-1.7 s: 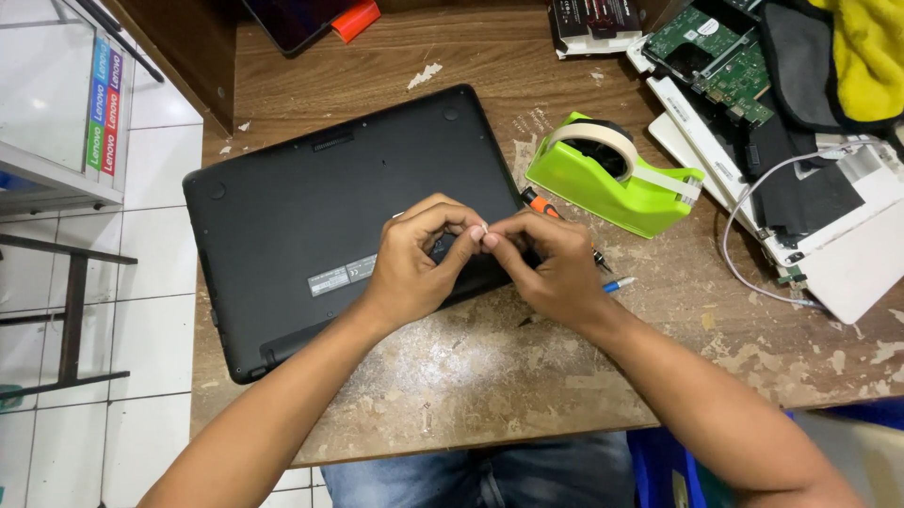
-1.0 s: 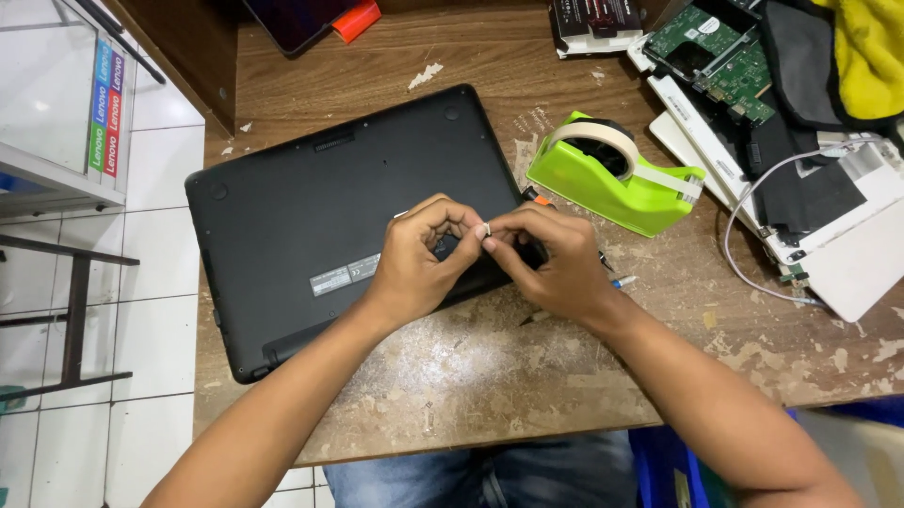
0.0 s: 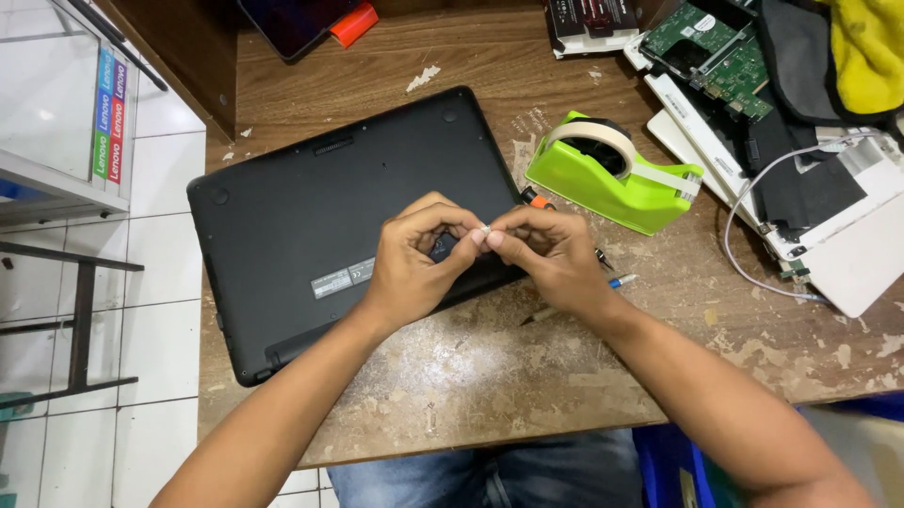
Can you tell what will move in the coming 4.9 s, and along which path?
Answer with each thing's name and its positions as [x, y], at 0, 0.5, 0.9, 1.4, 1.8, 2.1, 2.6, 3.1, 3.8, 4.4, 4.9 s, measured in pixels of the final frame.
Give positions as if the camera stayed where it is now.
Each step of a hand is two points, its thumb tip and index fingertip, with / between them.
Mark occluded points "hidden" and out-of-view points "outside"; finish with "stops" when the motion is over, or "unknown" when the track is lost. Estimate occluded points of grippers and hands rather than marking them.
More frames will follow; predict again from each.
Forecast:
small piece of tape: [484, 230] [486, 231] [488, 238] [491, 233] [489, 242] [502, 230] [520, 214] [513, 211] [498, 233] [502, 227] [451, 277]
left hand: [483, 230]/[485, 230] [484, 230]/[486, 229] [489, 240]/[495, 231] [487, 228]/[491, 232] [487, 234]/[490, 241] [490, 246]/[493, 251] [467, 217]/[462, 219] [453, 208]/[476, 210] [470, 216]/[483, 225] [463, 217]/[479, 232] [238, 358]/[271, 341]
right hand: [488, 238]/[482, 237] [493, 229]/[486, 229] [494, 232]/[491, 238] [496, 229]/[494, 234] [494, 241]/[487, 245] [491, 241]/[479, 244] [522, 205]/[524, 204] [515, 213]/[506, 201] [500, 235]/[494, 225] [504, 232]/[499, 222] [452, 265]/[445, 267]

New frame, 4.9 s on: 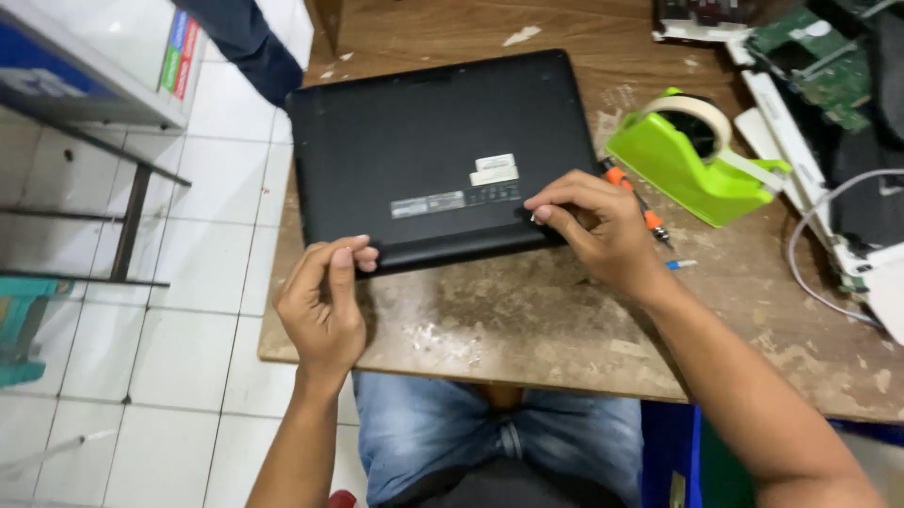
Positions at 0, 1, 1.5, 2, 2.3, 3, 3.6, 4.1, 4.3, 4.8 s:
small piece of tape: [533, 217] hidden hidden hidden [300, 271] [309, 268] stops
left hand: [340, 243]/[366, 237] [296, 294]/[295, 292] [303, 289]/[296, 290] [304, 287]/[302, 287] [301, 275]/[296, 273] [303, 274]/[308, 268] [309, 276]/[309, 271] [311, 277]/[311, 276] stops
right hand: [537, 207]/[530, 207] [308, 272]/[307, 272] [305, 269]/[304, 280] [310, 261]/[300, 268] [310, 271]/[300, 267] [315, 268]/[312, 263] [312, 269]/[309, 264] [312, 273]/[307, 266] [313, 272]/[307, 267] [322, 270]/[319, 263]

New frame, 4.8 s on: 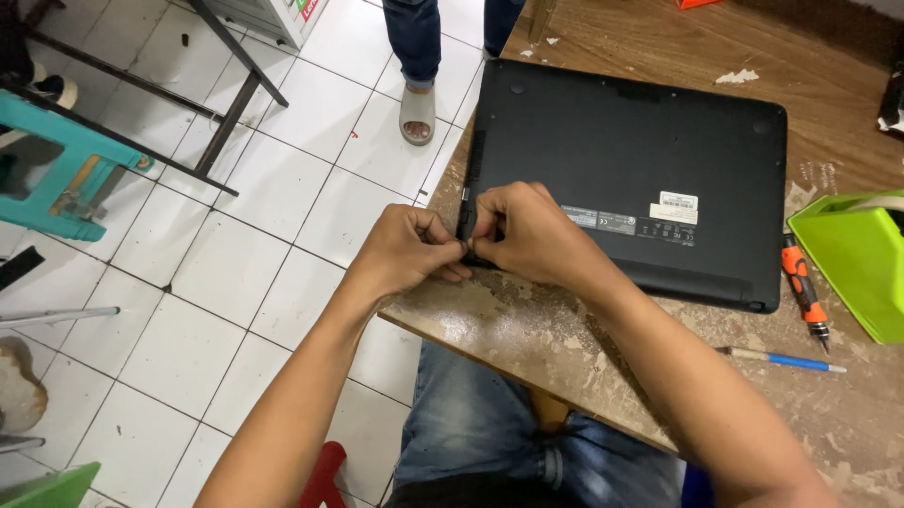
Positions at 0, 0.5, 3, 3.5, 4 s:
blue craft knife: [781, 360] [781, 360] [780, 357] [754, 342] [779, 329]
right hand: [476, 250]/[477, 243] [487, 235]/[490, 224] [853, 365]/[866, 347] [828, 367]/[839, 350] [843, 349]/[869, 331]

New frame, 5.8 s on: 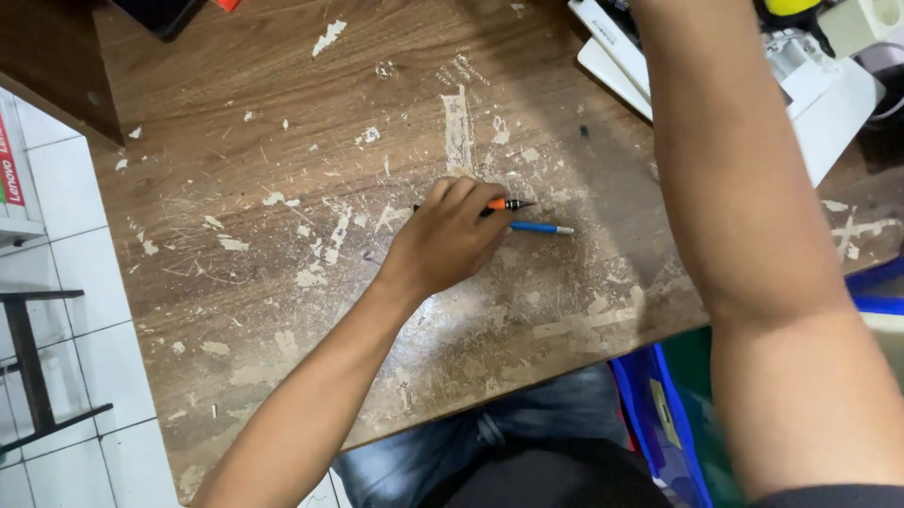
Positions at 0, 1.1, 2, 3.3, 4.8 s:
orange and black screwdriver: [476, 207] [391, 231] [404, 213] [347, 251] [347, 251]
disassembled white laptop with motherboard: [756, 71] [756, 71] [749, 77] [668, 131] [520, 172]
yellow and grey cloth: [791, 7] [791, 7] [791, 7] [791, 7] [680, 21]
white USB cable: [682, 137] [682, 137] [829, 173] [730, 157] [730, 157]
left hand: [505, 228]/[501, 219] [443, 186]/[435, 181] [502, 206]/[507, 205] [548, 109]/[493, 65] [414, 183]/[362, 138]

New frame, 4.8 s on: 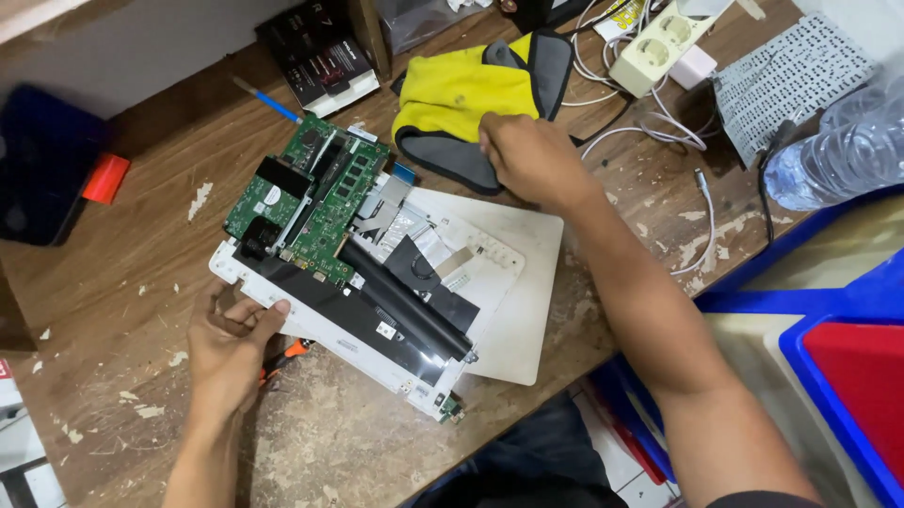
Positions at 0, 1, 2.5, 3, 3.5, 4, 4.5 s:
orange and black screwdriver: [271, 364] [271, 364] [257, 358] [245, 356] [308, 359] [286, 368] [279, 387]
disassembled white laptop with motherboard: [388, 261] [360, 277] [336, 280] [334, 283] [331, 279] stops
yellow and grey cloth: [473, 106] [530, 71] stops
left hand: [285, 305]/[234, 276] [247, 304]/[207, 281] [284, 357]/[263, 349] [246, 367]/[243, 355] [231, 370]/[232, 357] [182, 363]/[197, 357] [212, 348]/[221, 355]
right hand: [492, 142]/[486, 145] [396, 198]/[398, 183] [350, 388]/[341, 361] [352, 375]/[350, 372] [289, 413]/[268, 399] [252, 444]/[221, 413] [290, 333]/[276, 281]

